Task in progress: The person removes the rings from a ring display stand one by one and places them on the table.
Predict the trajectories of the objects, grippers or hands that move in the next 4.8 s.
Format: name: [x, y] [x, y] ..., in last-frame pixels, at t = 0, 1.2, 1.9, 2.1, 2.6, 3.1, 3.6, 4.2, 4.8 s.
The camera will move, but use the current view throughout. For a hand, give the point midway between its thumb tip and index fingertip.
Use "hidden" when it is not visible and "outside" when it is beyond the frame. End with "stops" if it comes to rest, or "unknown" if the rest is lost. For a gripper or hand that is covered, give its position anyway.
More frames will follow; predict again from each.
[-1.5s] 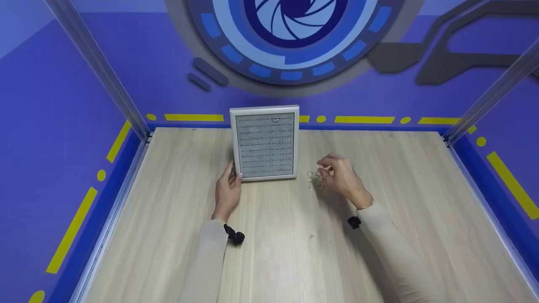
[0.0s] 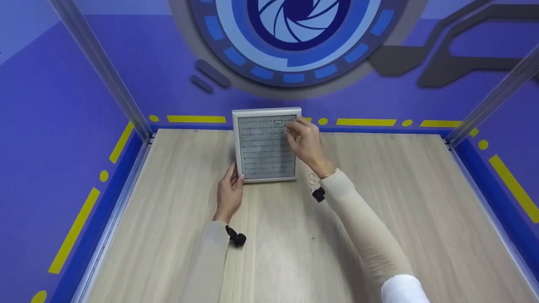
small silver ring: [278, 122] [276, 122] [277, 122] [279, 123] [283, 129] [291, 135] [304, 144] [318, 157] [327, 170]
right hand: [288, 132] [281, 125] [282, 127] [284, 128] [288, 133] [297, 142] [310, 150] [323, 164] [332, 177]

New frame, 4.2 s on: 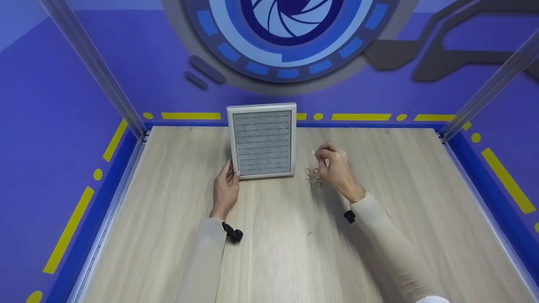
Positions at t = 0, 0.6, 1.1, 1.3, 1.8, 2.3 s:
small silver ring: [314, 152] [323, 165] [326, 175] [328, 177] [325, 181] [324, 183]
right hand: [319, 160] [328, 172] [330, 181] [330, 183] [329, 187] [329, 188]

